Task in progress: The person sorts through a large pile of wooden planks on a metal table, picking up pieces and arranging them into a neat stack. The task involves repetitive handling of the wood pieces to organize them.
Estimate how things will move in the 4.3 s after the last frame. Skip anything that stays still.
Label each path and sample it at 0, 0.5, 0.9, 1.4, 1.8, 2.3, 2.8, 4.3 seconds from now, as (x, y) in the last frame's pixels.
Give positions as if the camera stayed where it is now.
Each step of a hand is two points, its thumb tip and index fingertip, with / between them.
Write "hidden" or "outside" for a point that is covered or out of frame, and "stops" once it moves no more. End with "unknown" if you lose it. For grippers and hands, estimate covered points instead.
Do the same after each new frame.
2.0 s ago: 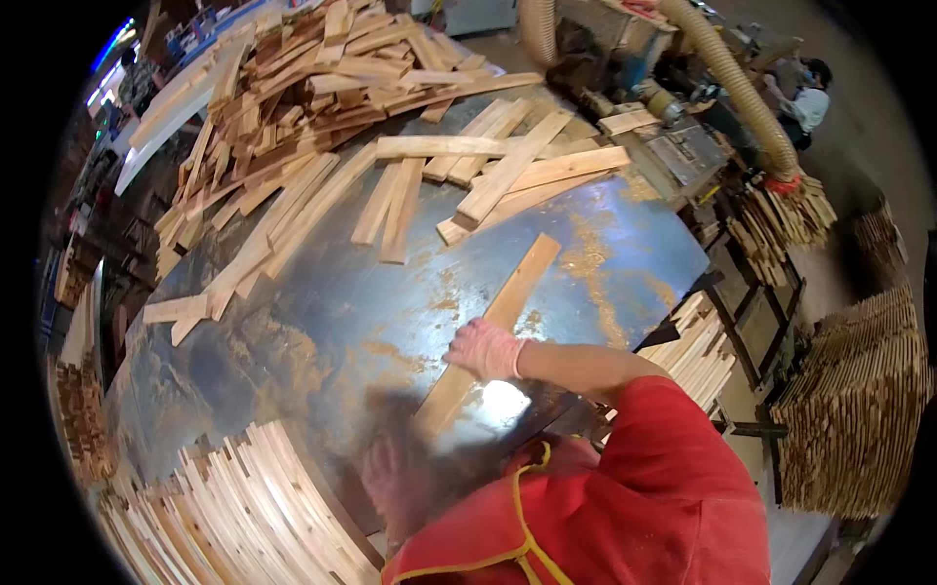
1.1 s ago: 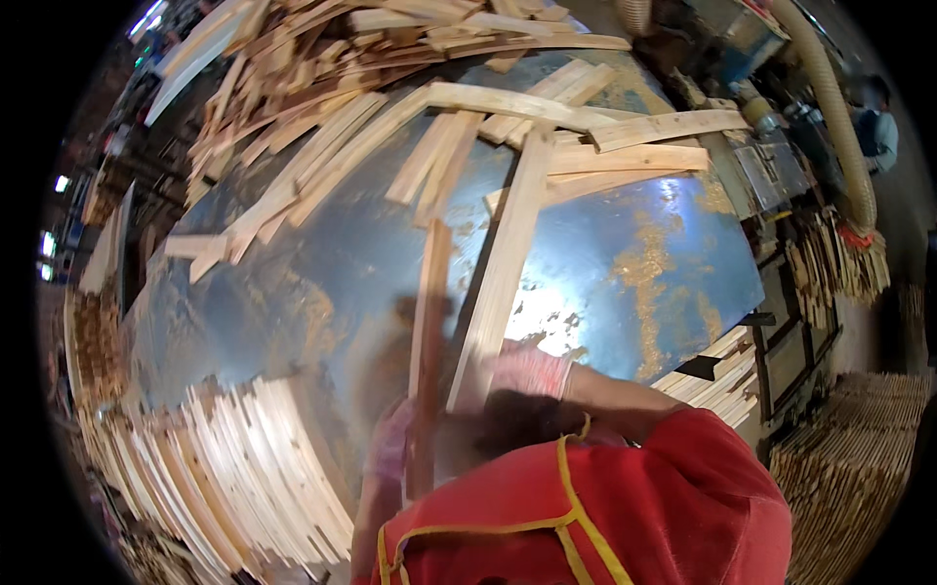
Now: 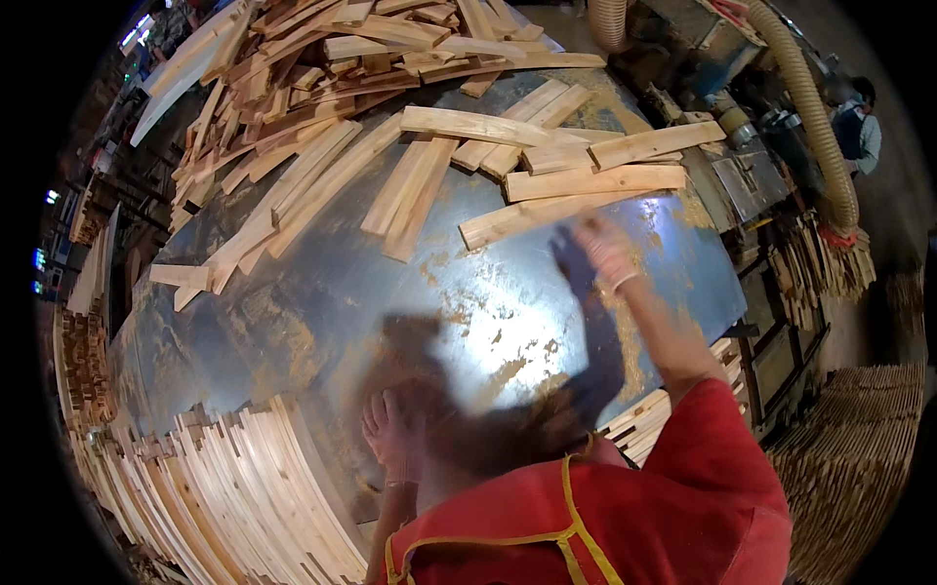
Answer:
pale knotted wooden plank: (483, 126) (484, 124) (481, 110) (502, 145) (492, 227) (495, 277) (474, 214) (409, 440)
light wooden plank: (656, 142) (618, 144) (575, 166) (507, 203) (458, 286) (450, 457) stops
light tan wooden plank: (593, 181) (593, 181) (573, 205) (544, 237) (510, 336) hidden hidden hidden
yellowish wooden plank: (542, 214) (542, 214) (542, 214) (542, 214) (542, 214) (340, 437) (330, 483) hidden
slim pale wooden plank: hidden hidden (637, 132) (614, 174) (508, 279) (534, 327) stops
left hand: (417, 420)/(385, 392) (422, 420)/(391, 389) (424, 415)/(395, 390) (430, 410)/(398, 384) (421, 412)/(395, 385) (385, 468)/(382, 460) (396, 488)/(365, 466) (467, 528)/(481, 510)
right hand: (572, 226)/(581, 221) (565, 151)/(575, 144) (528, 140)/(553, 154) (578, 191)/(582, 174) (529, 337)/(538, 291) (471, 407)/(481, 366) (501, 266)/(520, 219) (451, 447)/(441, 431)

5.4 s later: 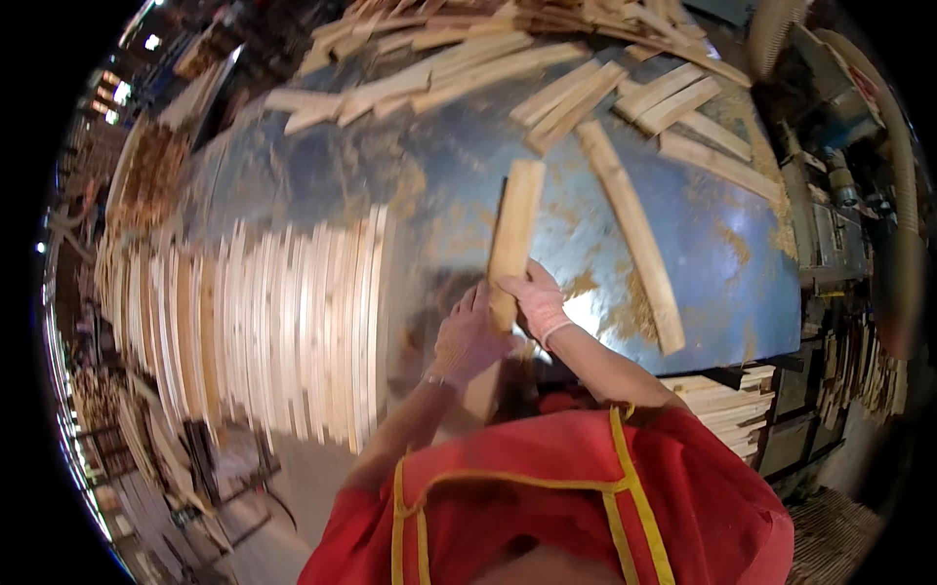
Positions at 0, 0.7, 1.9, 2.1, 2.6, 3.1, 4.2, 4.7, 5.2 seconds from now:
light wooden plank: (514, 241) (376, 315) hidden hidden hidden hidden hidden hidden hidden
slim pale wooden plank: (638, 234) (596, 248) (382, 281) (366, 310) hidden hidden hidden hidden hidden
short pale wooden plank: (555, 92) (555, 92) (613, 206) (606, 243) (606, 243) (543, 251) hidden hidden hidden
brownish wooden plank: (575, 108) (575, 108) (646, 213) (653, 255) (437, 297) (447, 299) hidden hidden hidden
bundle of pale wooden planks: hidden hidden hidden hidden (365, 347) (365, 347) (371, 307) (371, 291) (401, 318)
left hand: (510, 335)/(482, 281) (467, 345)/(445, 299) (398, 339)/(376, 316) (405, 335)/(388, 313) (331, 430)/(306, 426) (325, 426)/(340, 421) (348, 301)/(326, 285) (325, 308)/(318, 274) (348, 348)/(350, 342)
right hand: (502, 282)/(503, 267) (596, 280)/(616, 255) (624, 250)/(647, 214) (639, 246)/(663, 223) (414, 301)/(429, 268) (541, 265)/(562, 241) (448, 261)/(459, 231) (469, 277)/(470, 242) (489, 319)/(481, 292)

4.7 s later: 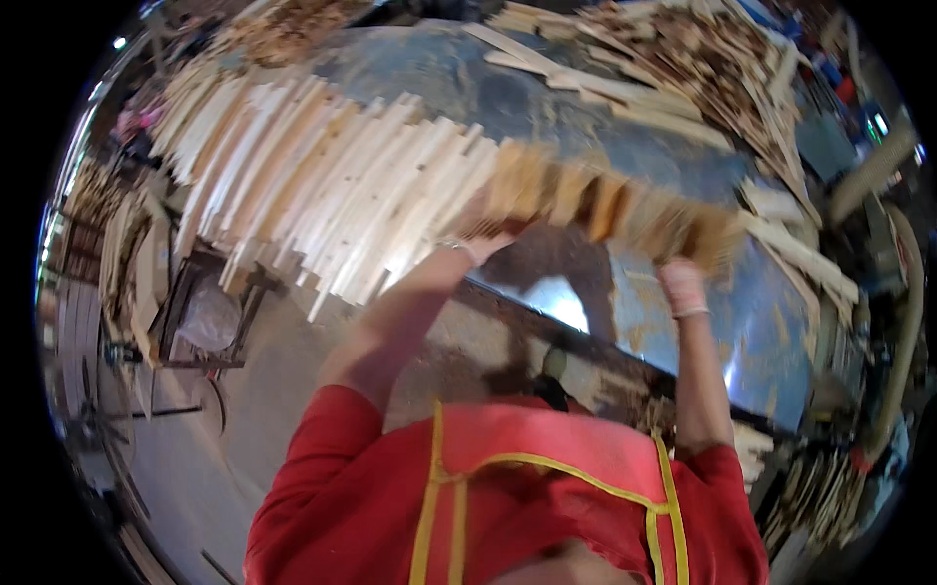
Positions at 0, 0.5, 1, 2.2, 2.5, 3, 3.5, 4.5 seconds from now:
bundle of pale wooden planks: (608, 205) (535, 262) (541, 253) (412, 225) (413, 216) stops
smooth tan wooden plank: hidden hidden hidden hidden hidden (656, 170) (653, 195) (654, 174)
short light wooden plank: (509, 47) (509, 47) (509, 47) (509, 47) (509, 47) (509, 47) (509, 47) (552, 93)
long whitish wooden plank: (571, 79) (571, 79) (571, 79) (571, 79) (571, 79) (571, 79) (571, 79) (612, 91)
left hand: (545, 198)/(546, 172) (466, 264)/(465, 262) (519, 247)/(485, 248) (328, 177)/(322, 162) (464, 249)/(472, 227) (548, 232)/(547, 226) (498, 63)/(501, 50) (579, 99)/(577, 82)
right hand: (657, 241)/(666, 218) (604, 298)/(599, 276) (573, 268)/(580, 273) (463, 201)/(481, 208) (647, 205)/(663, 192) (691, 222)/(692, 211) (647, 260)/(678, 240) (648, 232)/(676, 223)

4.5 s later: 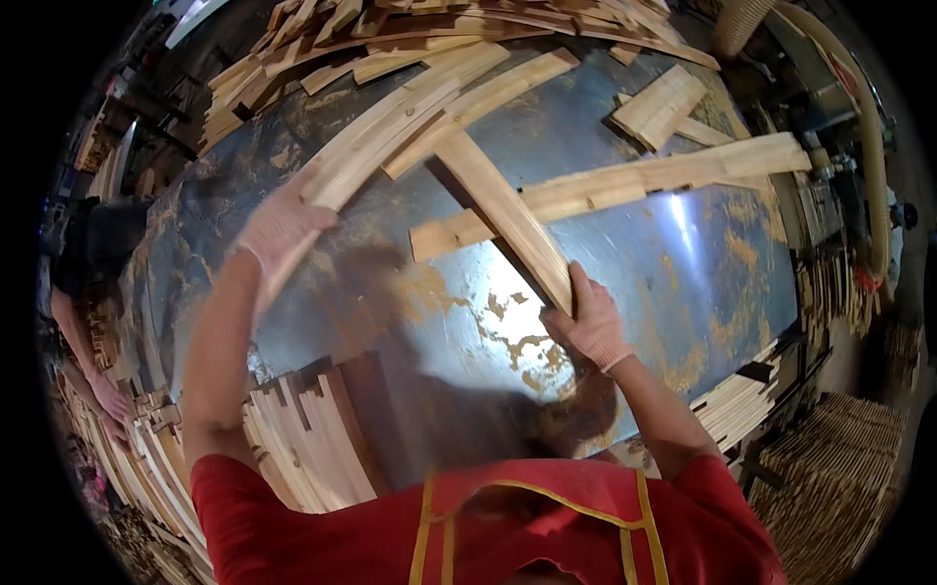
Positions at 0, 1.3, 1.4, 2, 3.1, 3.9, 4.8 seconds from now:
smooth tan wooden plank: (508, 219) (452, 417) (453, 420) (393, 467) hidden hidden hidden
short light wooden plank: (300, 241) (423, 427) (425, 431) hidden hidden hidden hidden
long whitish wooden plank: (366, 149) (444, 427) (444, 432) hidden hidden hidden hidden
pinkish wooden plank: hidden hidden hidden (693, 174) (527, 397) (423, 491) hidden
narrow tan wooden plank: hidden hidden hidden (815, 392) (815, 392) (676, 370) (438, 461)
golden wooden plank: hidden hidden hidden (793, 272) (793, 272) (793, 272) (524, 409)
left hand: (334, 223)/(317, 174) (433, 461)/(421, 455) (427, 469)/(407, 462) (423, 478)/(393, 469) (522, 419)/(510, 411) (536, 423)/(513, 385) (488, 476)/(479, 461)
right hand: (550, 313)/(577, 264) (480, 486)/(472, 451) (477, 490)/(469, 454) (491, 340)/(488, 318) (532, 467)/(522, 458) (594, 286)/(570, 262) (490, 309)/(490, 270)

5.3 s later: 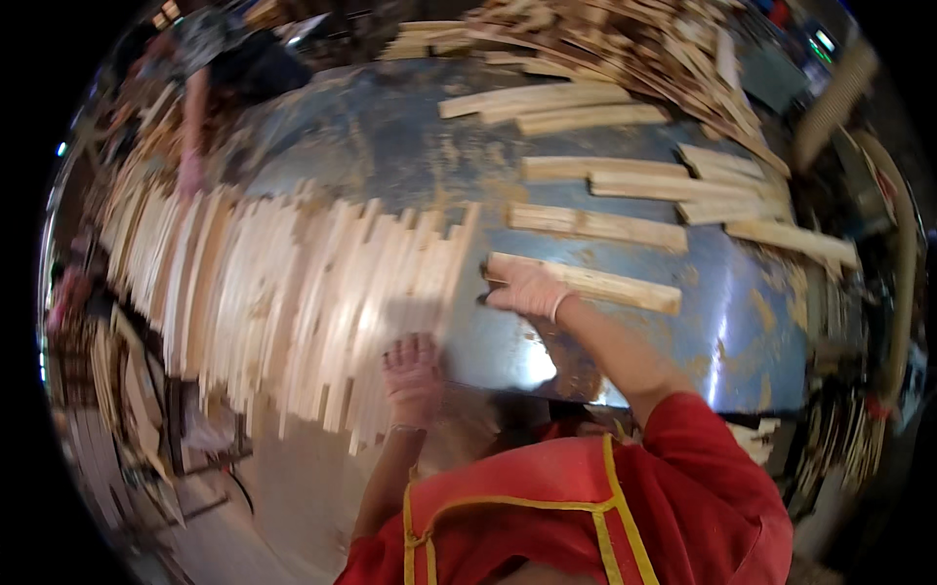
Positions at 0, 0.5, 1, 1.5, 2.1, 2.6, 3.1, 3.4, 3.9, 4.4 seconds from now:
golden wooden plank: (586, 282) (619, 240) (578, 275) (464, 291) hidden hidden hidden hidden hidden hidden
cream wooden plank: (597, 227) (610, 219) (585, 255) (468, 300) hidden hidden hidden hidden hidden hidden
long golden wooden plank: hidden hidden hidden (677, 210) (688, 232) (675, 265) (608, 277) (488, 304) (492, 273) (492, 273)
short yellowish wooden plank: hidden hidden hidden hidden (813, 237) (764, 233) (733, 259) (733, 259) (713, 256) (653, 225)
left hand: (435, 365)/(424, 339) (425, 371)/(421, 343) (446, 368)/(440, 339) (445, 351)/(435, 321) (436, 359)/(422, 332) (447, 355)/(439, 326) (461, 344)/(450, 315) (491, 329)/(476, 290) (476, 336)/(477, 296) (481, 327)/(482, 296)
right hand: (497, 302)/(503, 281) (605, 284)/(599, 249) (588, 278)/(597, 249) (511, 303)/(506, 291) (685, 248)/(679, 220) (678, 281)/(670, 244) (600, 317)/(612, 286) (484, 400)/(484, 377) (693, 274)/(685, 249) (671, 246)/(659, 205)

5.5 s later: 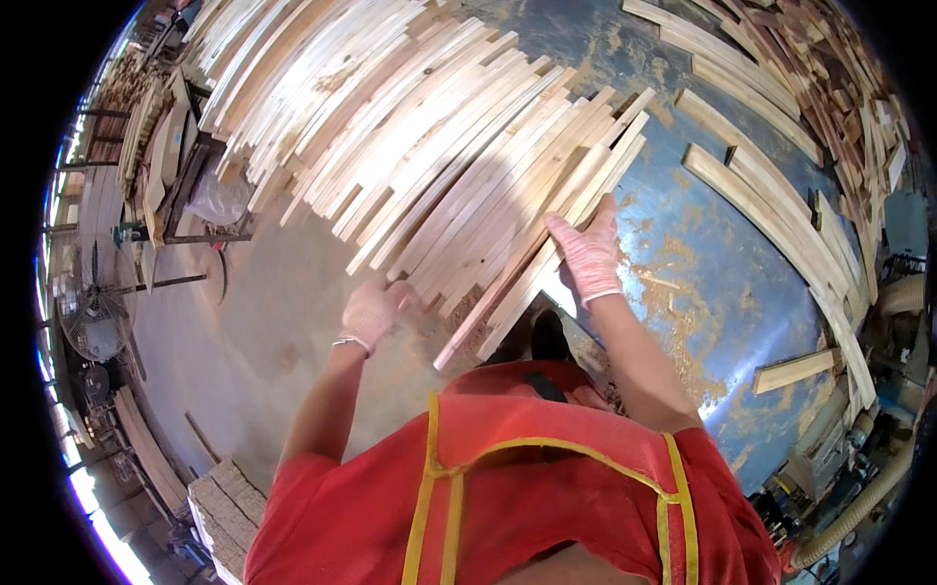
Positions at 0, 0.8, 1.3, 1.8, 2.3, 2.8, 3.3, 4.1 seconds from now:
bundle of uneven wooden planks: (505, 219) (556, 206) (679, 93) (615, 226) (575, 208) (586, 198) (433, 126) (430, 135)
left hand: (403, 287)/(398, 289) (525, 201)/(497, 199) (648, 62)/(574, 0) (556, 179)/(562, 127) (491, 199)/(503, 186) (563, 183)/(528, 170) (402, 85)/(397, 78) (383, 141)/(376, 118)
right hand: (547, 215)/(608, 196) (585, 227)/(629, 206) (739, 151)/(764, 128) (677, 249)/(702, 211) (616, 287)/(627, 255) (603, 218)/(615, 227) (454, 134)/(470, 143) outside

